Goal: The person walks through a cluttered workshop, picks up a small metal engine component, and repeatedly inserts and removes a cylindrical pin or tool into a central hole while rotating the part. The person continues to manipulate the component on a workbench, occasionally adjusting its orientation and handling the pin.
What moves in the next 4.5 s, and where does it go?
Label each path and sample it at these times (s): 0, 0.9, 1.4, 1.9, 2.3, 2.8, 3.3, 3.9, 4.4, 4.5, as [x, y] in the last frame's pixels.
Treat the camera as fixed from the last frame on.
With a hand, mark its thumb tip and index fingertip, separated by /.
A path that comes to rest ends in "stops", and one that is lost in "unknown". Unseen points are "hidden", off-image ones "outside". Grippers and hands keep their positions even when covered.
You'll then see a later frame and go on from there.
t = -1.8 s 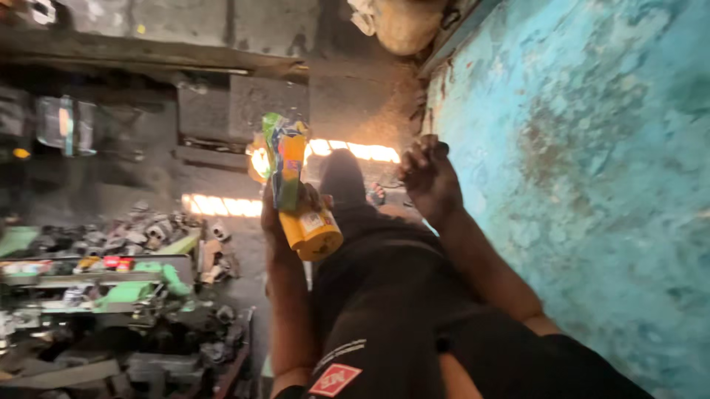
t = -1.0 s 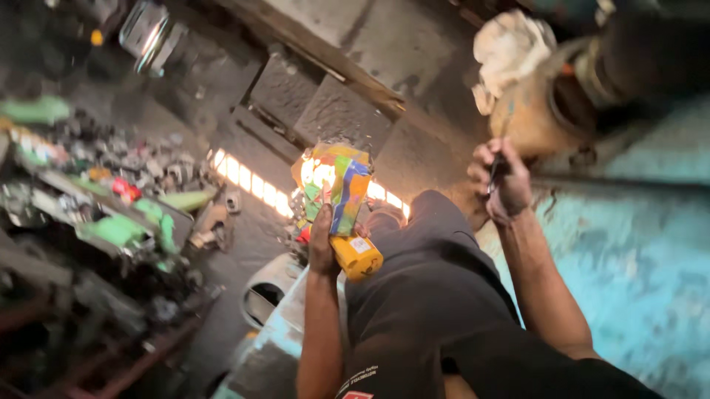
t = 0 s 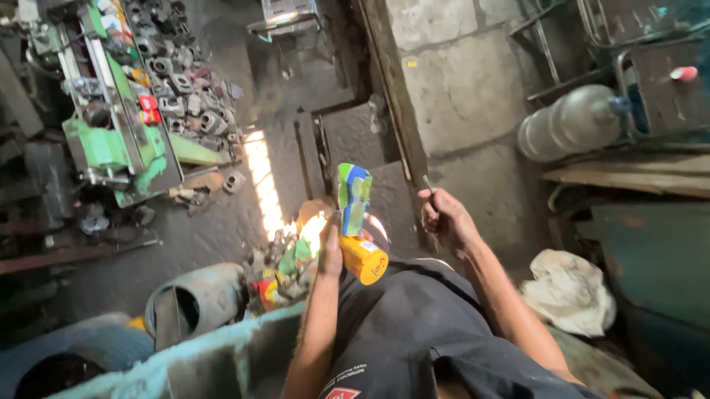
yellow plastic canister: [364, 258] [295, 90] [297, 3] outside outside outside stops
green and blue plastic wrapper: [354, 198] [327, 38] hidden hidden hidden hidden hidden hidden hidden hidden
thin steel engine valve: [429, 188] [337, 24] outside hidden hidden hidden hidden hidden outside outside
left hand: [335, 215]/[358, 219] [273, 61]/[274, 64] outside outside [281, 44]/[279, 48] [283, 45]/[283, 49] [257, 39]/[253, 38] [208, 70]/[212, 69] [177, 10]/[180, 14] outside/[176, 3]
right hand: [435, 192]/[422, 194] [340, 27]/[343, 37] [300, 8]/outside outside outside outside [243, 30]/[247, 37] [225, 48]/[227, 53] [175, 0]/[178, 5] outside

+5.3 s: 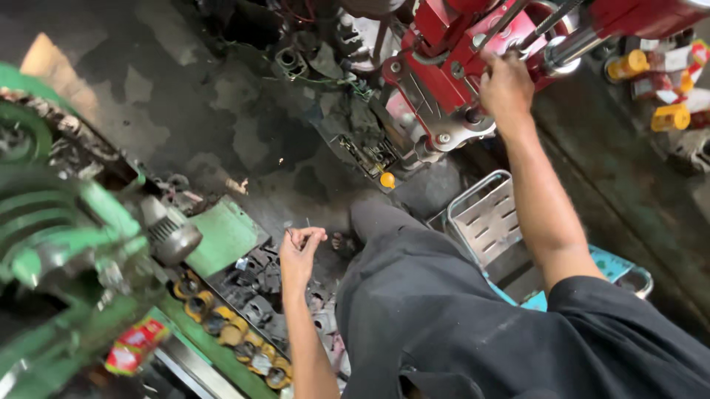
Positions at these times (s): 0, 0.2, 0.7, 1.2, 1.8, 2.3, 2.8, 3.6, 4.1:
thin steel engine valve: [308, 225] [298, 174] hidden hidden hidden outside outside outside outside
thin steel engine valve: [288, 229] [278, 172] [240, 33] outside outside outside outside outside outside
left hand: [319, 228]/[304, 236] [309, 177]/[291, 181] [264, 54]/[254, 49] outside outside outside outside outside outside
right hand: [483, 74]/[483, 56] [454, 100]/[466, 84] [428, 122]/[443, 121] [291, 67]/[295, 66] outside outside outside outside outside

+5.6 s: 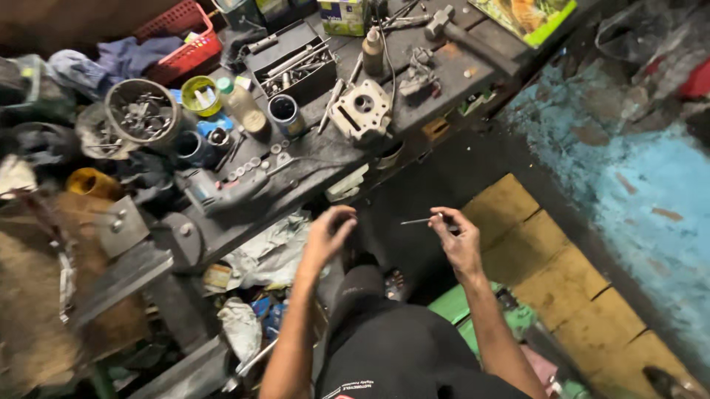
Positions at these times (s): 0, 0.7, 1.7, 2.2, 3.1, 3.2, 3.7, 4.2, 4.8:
metal cylinder head: [362, 112] [364, 112] [373, 108] [373, 115] [416, 92] [418, 79] [412, 104] [409, 120] [410, 118]
thin steel engine valve: [423, 219] [427, 123] [390, 80] [390, 86] [452, 91] [454, 79] [443, 106] [419, 90] [408, 100]
left hand: [352, 225]/[352, 213] [335, 137]/[341, 124] [409, 107]/[405, 101] [398, 145]/[346, 144] [433, 124]/[385, 113] [432, 112]/[386, 98] [431, 131]/[382, 125] [430, 139]/[393, 149] [430, 136]/[404, 139]
right hand: [434, 219]/[433, 212] [437, 118]/[435, 113] [398, 76]/[395, 69] [396, 74]/[396, 79] [458, 77]/[457, 83] [458, 67]/[458, 71] [445, 91]/[445, 96] [417, 87]/[414, 78] [407, 98]/[413, 90]

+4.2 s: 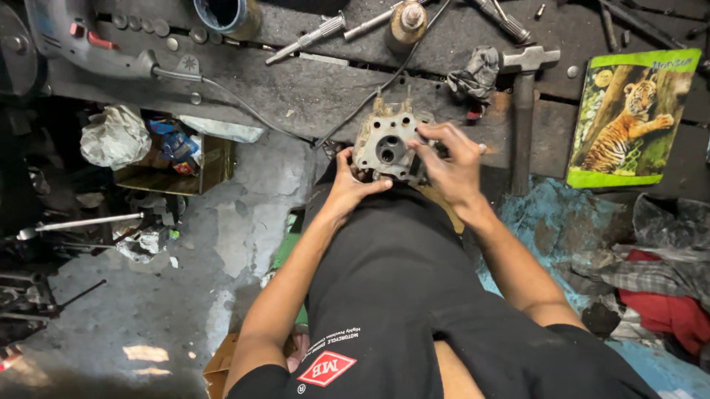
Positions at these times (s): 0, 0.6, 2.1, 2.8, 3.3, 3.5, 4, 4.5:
metal cylinder head: [392, 145] [397, 143] [400, 133] [404, 138] stops
thin steel engine valve: [413, 149] [398, 141] [391, 144] [394, 149] [394, 148] [393, 147] [394, 145] [457, 116]
left hand: [390, 184]/[359, 147] [393, 179]/[378, 147] [393, 172]/[380, 142] [397, 174]/[383, 143] [398, 172]/[384, 144] [399, 172]/[383, 144] stops
right hand: [415, 142]/[422, 131] [399, 138]/[412, 136] [394, 158]/[392, 145] [397, 159]/[400, 145] [397, 156]/[405, 143] [397, 154]/[405, 143] [396, 153]/[403, 140] [444, 131]/[459, 122]

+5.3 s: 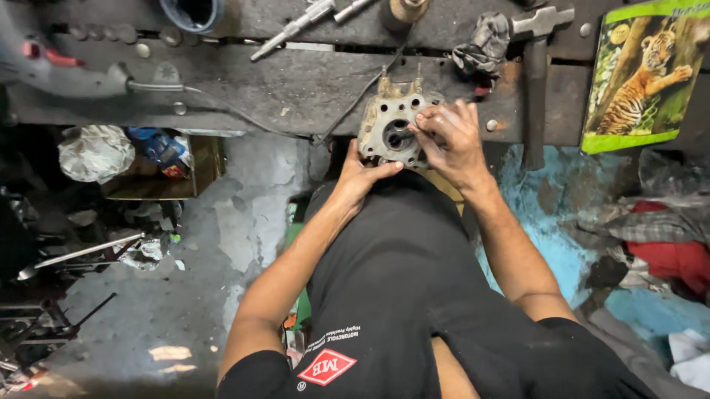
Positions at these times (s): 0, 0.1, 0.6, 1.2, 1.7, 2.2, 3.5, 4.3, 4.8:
metal cylinder head: [399, 130] [400, 134] [398, 146] [403, 130] [401, 123] stops
thin steel engine valve: [408, 130] [410, 133] [404, 138] [397, 141] stops
right hand: [412, 131]/[422, 127] [417, 130]/[429, 126] [406, 145]/[413, 138] [402, 157]/[395, 138] [398, 151]/[400, 130] stops

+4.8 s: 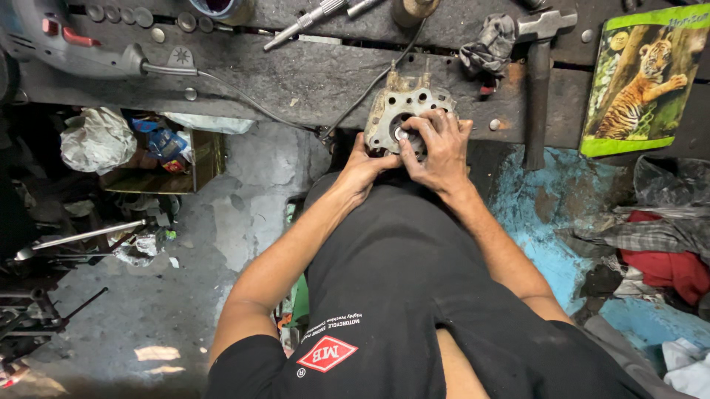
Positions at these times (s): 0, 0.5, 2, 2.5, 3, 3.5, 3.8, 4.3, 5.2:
metal cylinder head: [406, 120] [405, 121] [407, 116] [409, 111] [413, 80] [411, 78] [411, 89] [429, 102] [407, 122]
thin steel engine valve: [402, 133] [400, 134] [456, 108] hidden hidden hidden hidden hidden [432, 123]
left hand: [399, 161]/[383, 132] [399, 162]/[382, 132] [403, 155]/[385, 128] [404, 149]/[383, 125] [414, 104]/[368, 50] [380, 114]/[370, 91] [368, 92]/[367, 86] [452, 51]/[437, 43] [392, 145]/[376, 92]
right hand: [401, 143]/[406, 127] [401, 141]/[407, 126] [450, 106]/[463, 97] [534, 11]/outside [465, 88]/[470, 64] [472, 46]/[474, 38] [473, 62]/[480, 67] [420, 153]/[421, 161] [446, 108]/[455, 107]

